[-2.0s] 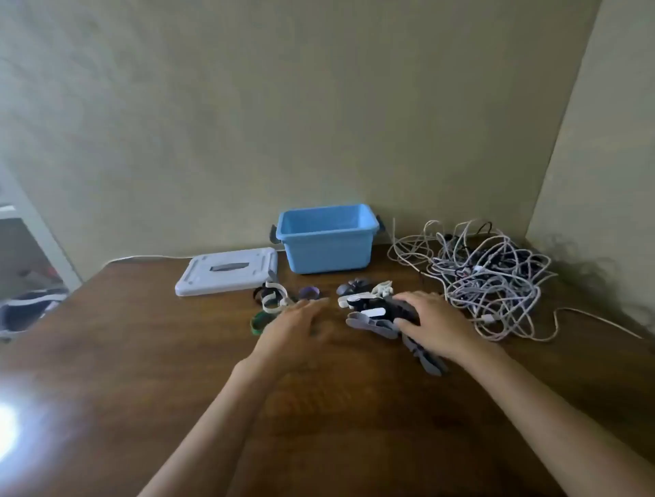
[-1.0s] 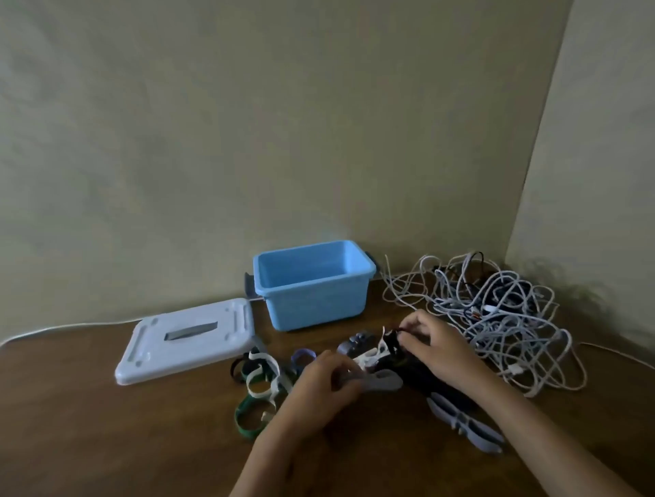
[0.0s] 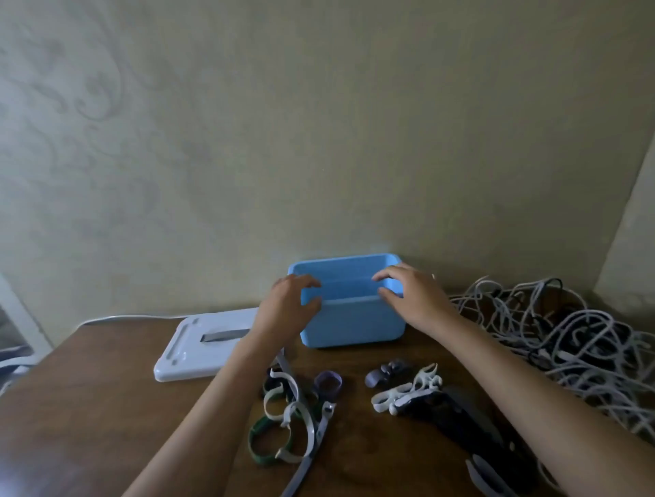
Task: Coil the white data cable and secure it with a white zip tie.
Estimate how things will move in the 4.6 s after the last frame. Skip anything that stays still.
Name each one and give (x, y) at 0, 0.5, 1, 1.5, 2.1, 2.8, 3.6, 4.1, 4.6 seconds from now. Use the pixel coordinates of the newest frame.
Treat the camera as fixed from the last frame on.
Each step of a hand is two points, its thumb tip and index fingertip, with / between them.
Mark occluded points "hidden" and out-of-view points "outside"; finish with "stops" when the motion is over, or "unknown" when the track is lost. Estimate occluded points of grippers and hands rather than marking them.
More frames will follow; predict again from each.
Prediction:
white silicone cable tie: (411, 397) (401, 389) (391, 382) (318, 273) hidden hidden hidden hidden hidden
dark gray silicone cable tie: (467, 408) (460, 405) (459, 403) (447, 407) (407, 295) hidden hidden hidden hidden
white silicone cable tie: (390, 398) (390, 398) (390, 398) (390, 398) (381, 404) (357, 365) hidden hidden hidden
bunch of small gray and white cable clips: (405, 375) (405, 375) (405, 375) (405, 375) (405, 375) (405, 375) (411, 379) (413, 391) (351, 308)
bunch of black and gray cable ties: (489, 461) (489, 461) (489, 461) (489, 461) (489, 461) (489, 461) (464, 448) (489, 427) (437, 282)
left hand: (317, 298)/(318, 284) (416, 408)/(419, 378) (385, 388)/(392, 388) (309, 281)/(327, 265) (397, 410)/(392, 382) (359, 371)/(369, 363) (425, 383)/(420, 347) (427, 405)/(432, 365) (368, 317)/(366, 289)
right hand: (380, 288)/(374, 280) (434, 420)/(445, 382) (461, 410)/(456, 396) (447, 420)/(446, 385) (403, 307)/(401, 287) (427, 371)/(420, 342) (456, 455)/(461, 427) (478, 426)/(476, 420) (422, 267)/(420, 281)

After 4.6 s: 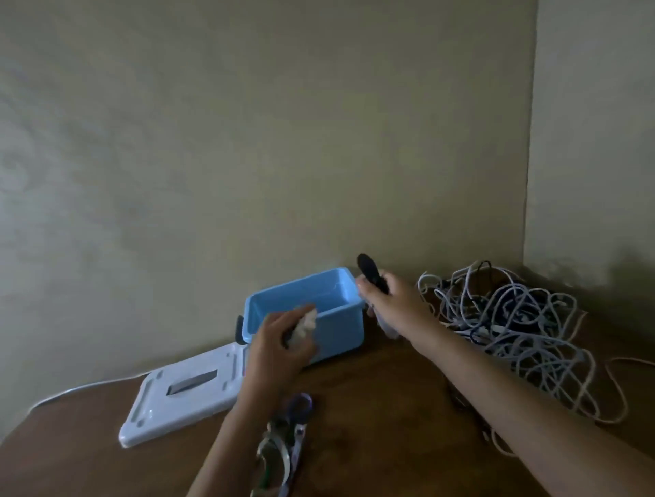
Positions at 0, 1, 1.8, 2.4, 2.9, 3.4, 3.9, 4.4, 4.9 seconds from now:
white data cable: (537, 377) (537, 377) (519, 420) (378, 461) (294, 457) (262, 429) (268, 482) outside (287, 466)
left hand: (316, 333)/(312, 307) (370, 413)/(360, 373) (399, 470)/(401, 419) (407, 483)/(392, 418) (298, 439)/(301, 448) (241, 423)/(252, 437) (264, 428)/(293, 445) (233, 420)/(269, 438) (286, 428)/(318, 436)
right hand: (357, 277)/(360, 289) (446, 400)/(435, 365) (495, 430)/(499, 426) (362, 415)/(369, 413) (283, 428)/(282, 437) (317, 434)/(326, 452) (285, 487)/(299, 474) (324, 434)/(346, 453) (333, 426)/(345, 438)

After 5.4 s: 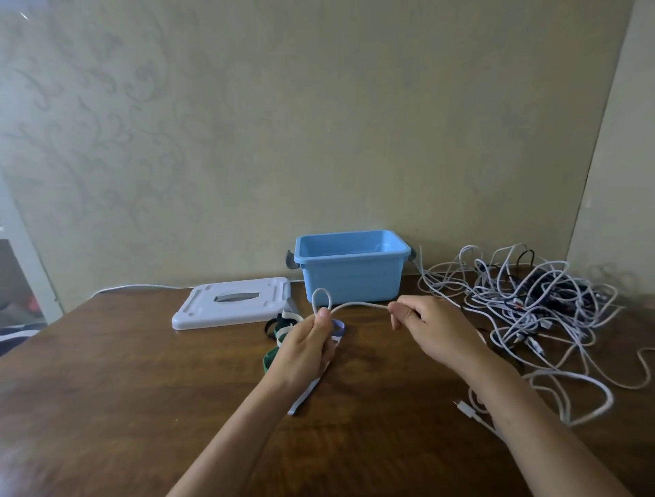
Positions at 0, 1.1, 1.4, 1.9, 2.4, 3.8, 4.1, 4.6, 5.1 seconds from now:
white data cable: (327, 310) (320, 310) (315, 304) (366, 329) (344, 314) (307, 306) (304, 303) (346, 327) (323, 311)
left hand: (324, 305)/(344, 338) (319, 298)/(343, 329) (315, 295)/(333, 329) (370, 337)/(367, 367) (345, 315)/(350, 330) (315, 296)/(330, 329) (310, 290)/(334, 308) (354, 318)/(352, 356) (326, 297)/(344, 339)
right hand: (389, 299)/(396, 327) (325, 366)/(327, 379) (342, 353)/(351, 367) (370, 315)/(371, 335) (365, 329)/(365, 327) (323, 349)/(329, 374) (350, 352)/(370, 364) (365, 320)/(360, 333) (361, 322)/(369, 334)

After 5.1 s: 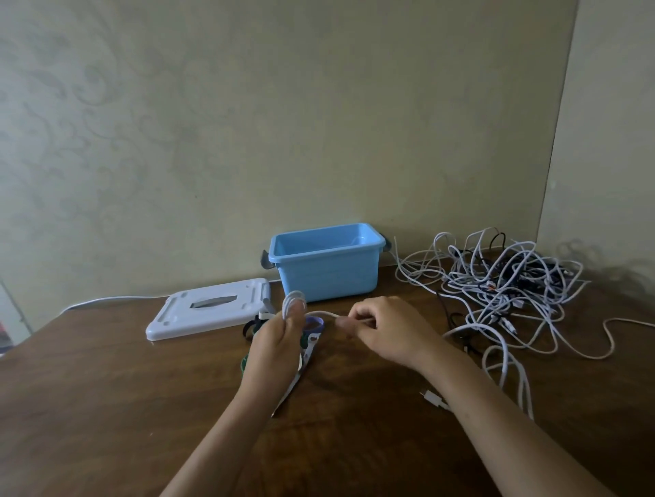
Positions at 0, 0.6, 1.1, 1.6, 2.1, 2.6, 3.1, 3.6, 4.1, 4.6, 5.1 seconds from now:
white data cable: (296, 309) (310, 310) (307, 310) (280, 299) (281, 298) (284, 308) (280, 302) (329, 324) (319, 314) (292, 304) (305, 307)
left hand: (297, 295)/(319, 335) (315, 302)/(336, 316) (309, 298)/(336, 325) (281, 289)/(306, 320) (283, 284)/(301, 312) (281, 281)/(310, 309) (283, 283)/(305, 309) (339, 319)/(341, 357) (331, 312)/(330, 345) (293, 291)/(307, 326) (317, 305)/(325, 326)
right hand: (334, 317)/(344, 329) (322, 308)/(321, 329) (303, 337)/(304, 335) (302, 340)/(323, 382) (316, 352)/(331, 364) (332, 320)/(356, 360) (356, 330)/(377, 338) (354, 277)/(355, 310) (352, 278)/(361, 315) (343, 283)/(327, 318) (350, 282)/(335, 303)

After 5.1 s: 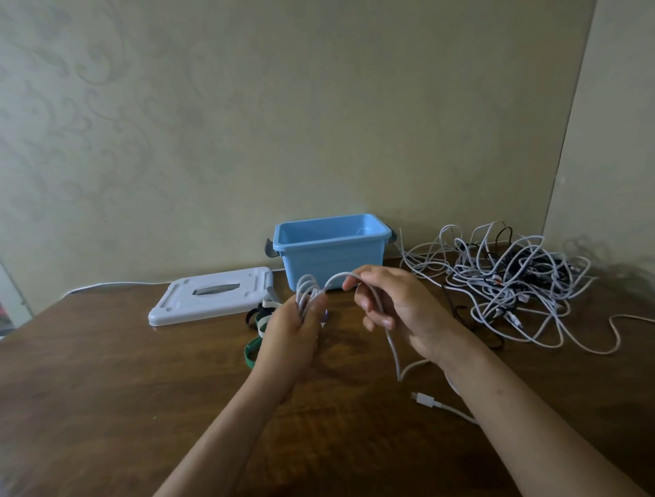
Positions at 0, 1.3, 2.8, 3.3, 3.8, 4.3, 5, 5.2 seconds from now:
white data cable: (311, 295) (310, 295) (300, 293) (323, 304) (315, 296) (293, 291) (310, 296) (314, 296)
left hand: (323, 293)/(330, 314) (309, 282)/(322, 316) (300, 279)/(316, 301) (345, 306)/(338, 328) (318, 289)/(332, 313) (297, 276)/(315, 310) (320, 292)/(332, 306) (325, 290)/(338, 308)
right hand: (358, 270)/(343, 291) (302, 334)/(309, 356) (345, 321)/(361, 343) (356, 274)/(357, 302) (357, 272)/(350, 297) (356, 277)/(348, 299) (325, 297)/(327, 303) (325, 297)/(325, 301)

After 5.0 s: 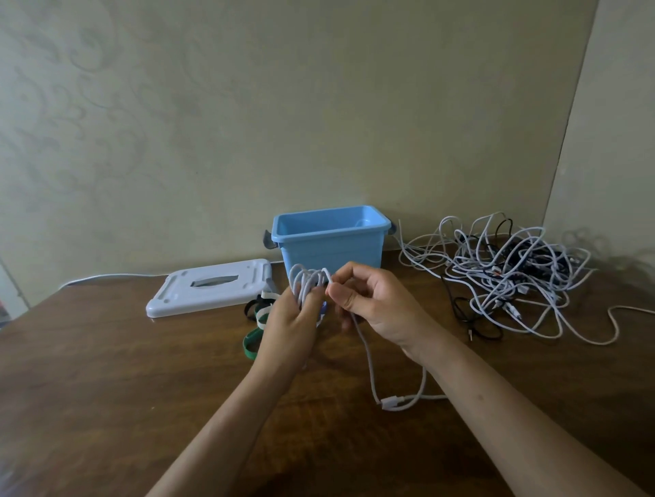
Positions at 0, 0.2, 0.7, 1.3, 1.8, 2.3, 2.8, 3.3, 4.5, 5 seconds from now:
white data cable: (309, 286) (313, 286) (324, 298) (284, 281) (298, 285) (330, 302) (310, 289) (314, 296) (292, 283) (291, 286)
left hand: (319, 282)/(332, 296) (324, 280)/(337, 298) (354, 308)/(353, 304) (293, 264)/(309, 272) (304, 266)/(324, 279) (340, 292)/(345, 325) (315, 275)/(331, 302) (310, 272)/(336, 312) (291, 262)/(313, 297) (287, 256)/(315, 289)
right hand: (325, 287)/(326, 293) (324, 287)/(325, 291) (327, 283)/(328, 287) (300, 339)/(303, 314) (338, 336)/(340, 327) (334, 305)/(349, 304) (353, 267)/(359, 297) (333, 268)/(329, 299) (300, 338)/(308, 358) (314, 345)/(328, 360)

